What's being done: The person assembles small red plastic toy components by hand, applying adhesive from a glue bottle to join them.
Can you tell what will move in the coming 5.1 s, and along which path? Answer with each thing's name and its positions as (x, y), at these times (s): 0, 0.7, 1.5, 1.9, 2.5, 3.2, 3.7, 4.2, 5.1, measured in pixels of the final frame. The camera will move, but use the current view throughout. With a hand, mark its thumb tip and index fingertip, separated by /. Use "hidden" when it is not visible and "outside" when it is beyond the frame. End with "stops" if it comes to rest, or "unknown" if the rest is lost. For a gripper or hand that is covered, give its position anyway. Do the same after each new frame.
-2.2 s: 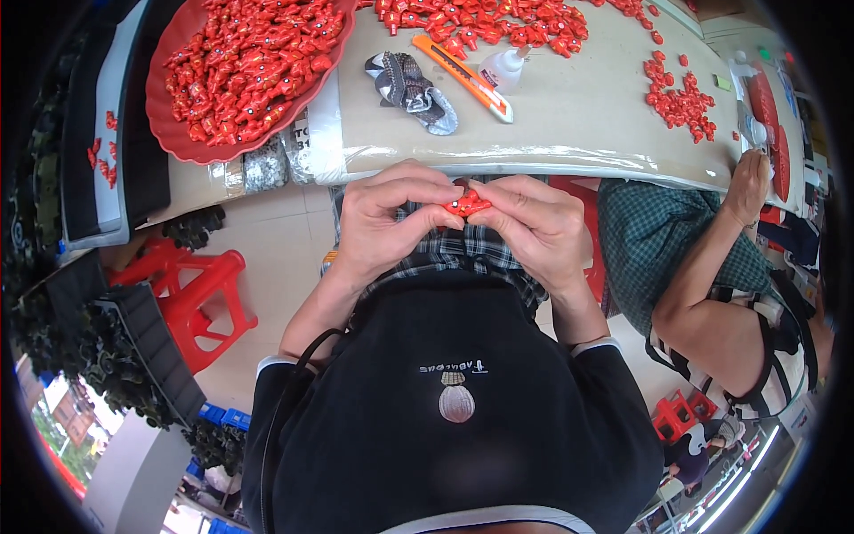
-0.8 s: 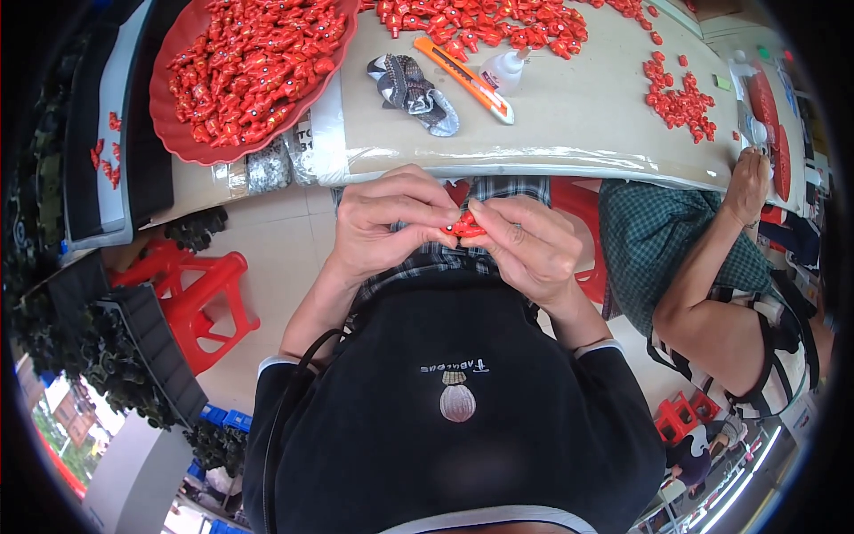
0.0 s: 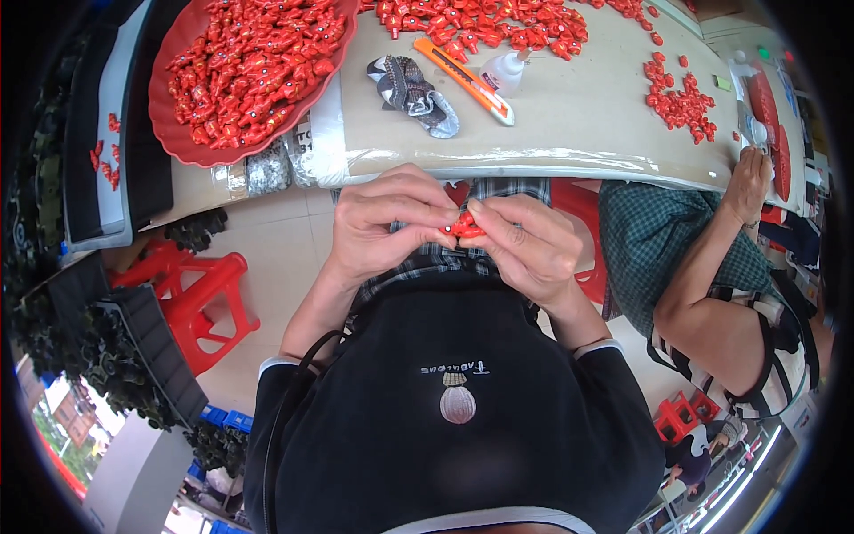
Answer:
white plastic glue bottle: (502, 72) (502, 72) (506, 74) (578, 95) (509, 116) (546, 179) (535, 185) stops
red toy head piece: hidden hidden hidden hidden (466, 160) (440, 155) stops
left hand: (447, 236)/(451, 218) (442, 235)/(446, 216) (460, 49)/(440, 36) (489, 57)/(476, 41) (470, 175)/(471, 135) (441, 168)/(439, 135) stops
right hand: (469, 237)/(476, 204) (464, 234)/(470, 200) (495, 93)/(513, 64) (545, 104)/(567, 82) (491, 128)/(512, 91) (519, 193)/(544, 146) (515, 203)/(526, 162) stops

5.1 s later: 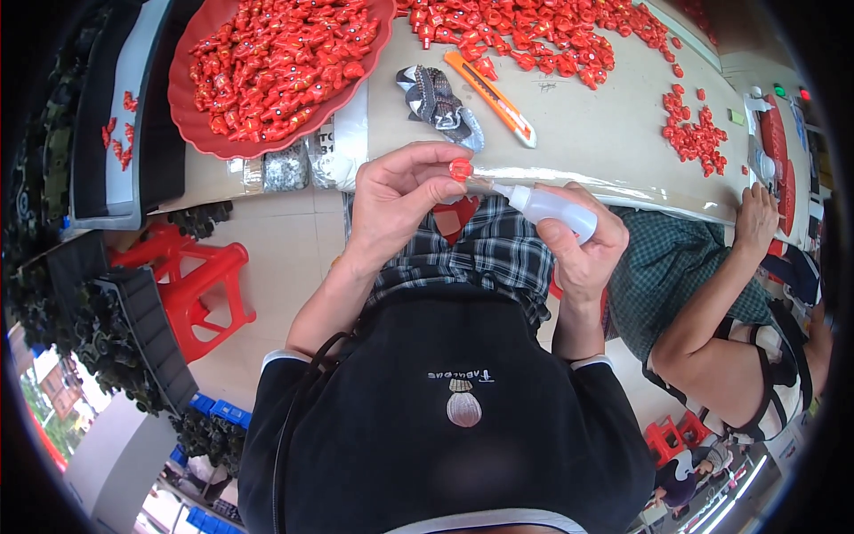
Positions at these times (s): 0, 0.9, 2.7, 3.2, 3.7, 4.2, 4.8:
white plastic glue bottle: (551, 211) (560, 206) (559, 217) (586, 165) (524, 94) stops
red toy head piece: (460, 170) (462, 169) hidden (457, 168) (460, 180) (462, 187) (465, 195)
right hand: (529, 224)/(542, 186) (538, 218)/(549, 183) (533, 233)/(550, 191) (561, 173)/(580, 141) (535, 105)/(547, 78) (640, 26)/(642, 8) (613, 81)/(616, 58)

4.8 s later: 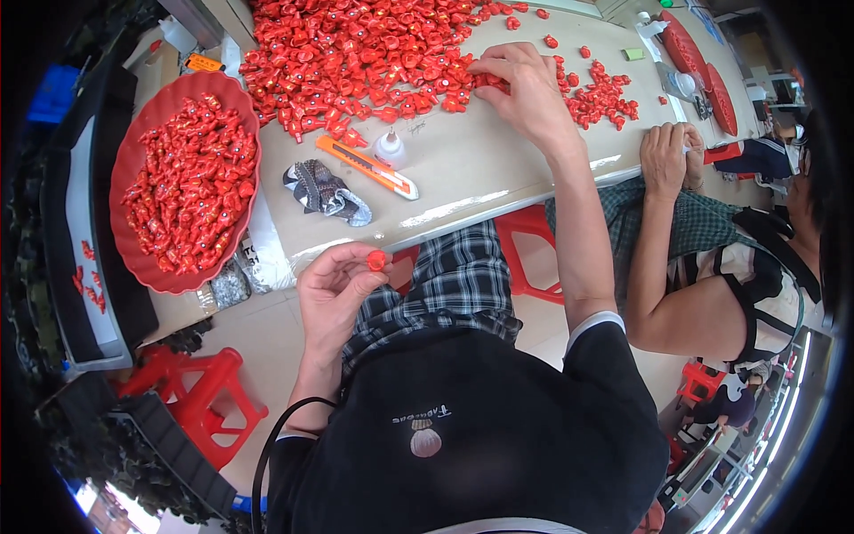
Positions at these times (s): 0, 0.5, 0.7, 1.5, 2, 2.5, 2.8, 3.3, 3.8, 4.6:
red toy head piece: (376, 260) (386, 251) (394, 251) (404, 265) (405, 268) (400, 274) (398, 274) (395, 278) (395, 278) (375, 268)
red toy body piece: (486, 80) (447, 181) (428, 226) (419, 257) (419, 261) (412, 268) (411, 269) (410, 273) (408, 272) (396, 262)
left hand: (380, 275)/(372, 248) (386, 266)/(379, 241) (392, 263)/(386, 236) (403, 274)/(402, 249) (406, 278)/(399, 253) (397, 280)/(392, 258) (397, 280)/(391, 258) (396, 282)/(390, 262) (393, 282)/(388, 264) (381, 272)/(372, 255)
right hand: (485, 88)/(480, 63) (456, 176)/(441, 168) (436, 222)/(422, 213) (433, 259)/(415, 241) (427, 266)/(411, 246) (416, 275)/(404, 252) (414, 278)/(403, 254) (412, 280)/(404, 257) (412, 279)/(402, 259) (408, 267)/(392, 249)

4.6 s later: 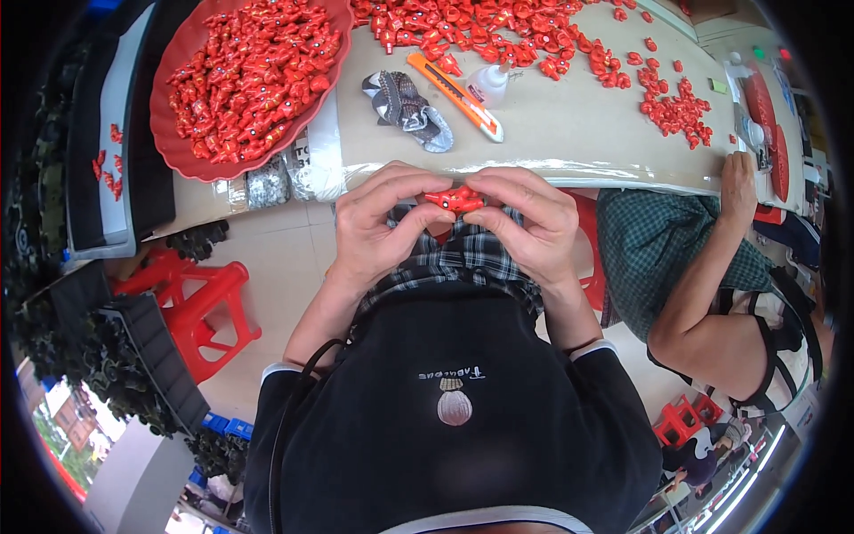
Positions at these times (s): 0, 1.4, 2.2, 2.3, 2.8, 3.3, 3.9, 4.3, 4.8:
white plastic glue bottle: (488, 84) (577, 120) (532, 159) (510, 159) (542, 184) (541, 194) (535, 191) (536, 195) (541, 189)
red toy head piece: hidden (516, 118) (446, 162) (461, 171) (438, 162) stops
left hand: (445, 207)/(444, 185) (512, 123)/(508, 111) (433, 167)/(443, 139) (444, 176)/(454, 148) (445, 180)/(443, 145) (439, 175)/(435, 140) (442, 177)/(439, 142) stops
right hand: (478, 208)/(470, 183) (549, 122)/(576, 95) (504, 172)/(523, 131) (485, 168)/(510, 128) (506, 199)/(534, 151) (513, 211)/(525, 170) (509, 207)/(519, 167) (511, 209)/(518, 172) (517, 202)/(522, 168)

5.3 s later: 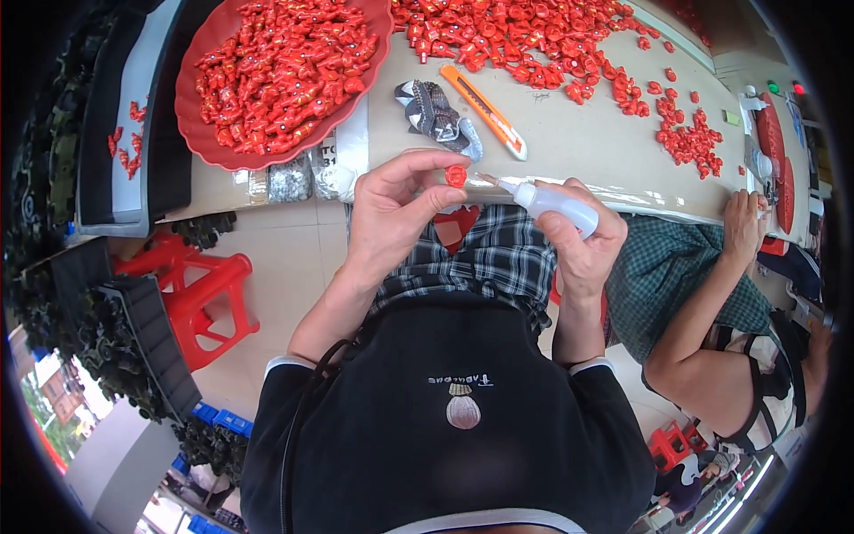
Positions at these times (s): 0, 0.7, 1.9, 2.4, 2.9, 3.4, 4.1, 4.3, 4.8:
white plastic glue bottle: (556, 208) (558, 212) (579, 192) (538, 111) stops
grey patterned cloth: (436, 116) (436, 116) (436, 116) (436, 116) (414, 121) (443, 105) stops
red toy head piece: (455, 176) (452, 173) (452, 174) (451, 177) (428, 178) (434, 183) (457, 197) (458, 198) (464, 199)
red toy body piece: hidden hidden hidden hidden hidden hidden (595, 85) (595, 85) (594, 111)
small red toy piece: hidden hidden hidden hidden hidden hidden (560, 106) (549, 130) (549, 130)
left hand: (462, 193)/(462, 157) (457, 190)/(457, 154) (457, 190)/(453, 155) (453, 193)/(446, 160) (428, 191)/(417, 174) (432, 196)/(425, 178) (459, 213)/(455, 184) (457, 214)/(453, 185) (462, 217)/(460, 186)
right hand: (532, 219)/(540, 187) (534, 225)/(543, 191) (551, 206)/(559, 172) (526, 120)/(545, 97) (461, 145)/(462, 133) (504, 148)/(511, 132) (574, 113)/(582, 98) (609, 104)/(611, 88) (593, 121)/(598, 102)

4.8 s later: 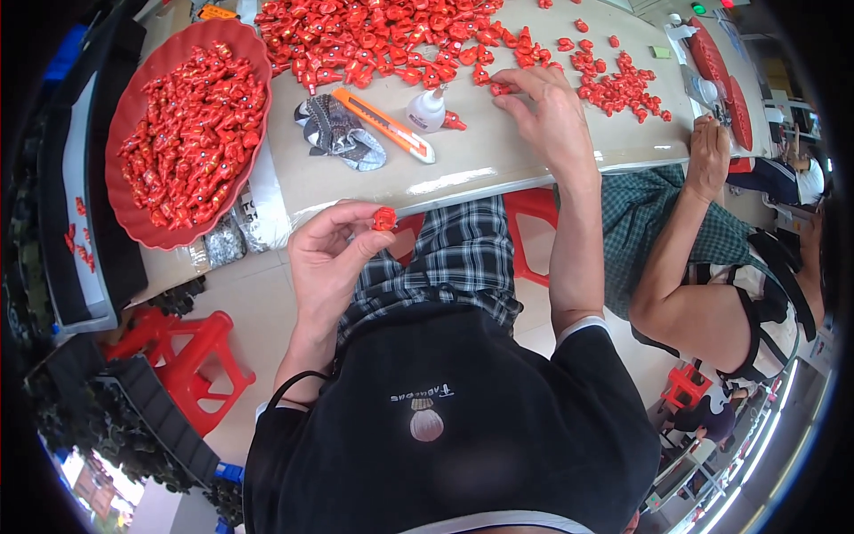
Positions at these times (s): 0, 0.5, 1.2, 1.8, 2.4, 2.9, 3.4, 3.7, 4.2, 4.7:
red toy head piece: (384, 218) (397, 218) (405, 223) (397, 221) (394, 224) (395, 229) (391, 225) (387, 222) (385, 223) (329, 212)
red toy body piece: (502, 88) (425, 200) (417, 215) (413, 217) (411, 217) (410, 223) (406, 220) (402, 217) (397, 217) (339, 195)
left hand: (387, 236)/(377, 207) (402, 234)/(389, 205) (404, 233)/(399, 209) (398, 232)/(396, 209) (395, 234)/(391, 209) (394, 236)/(391, 213) (389, 231)/(387, 211) (386, 230)/(383, 210) (381, 231)/(380, 211) (342, 219)/(321, 200)
right hand: (506, 98)/(507, 77) (438, 204)/(422, 188) (427, 203)/(419, 194) (421, 225)/(408, 195) (417, 227)/(407, 195) (413, 235)/(405, 200) (408, 232)/(403, 197) (405, 230)/(398, 194) (403, 230)/(394, 194) (375, 162)/(348, 145)

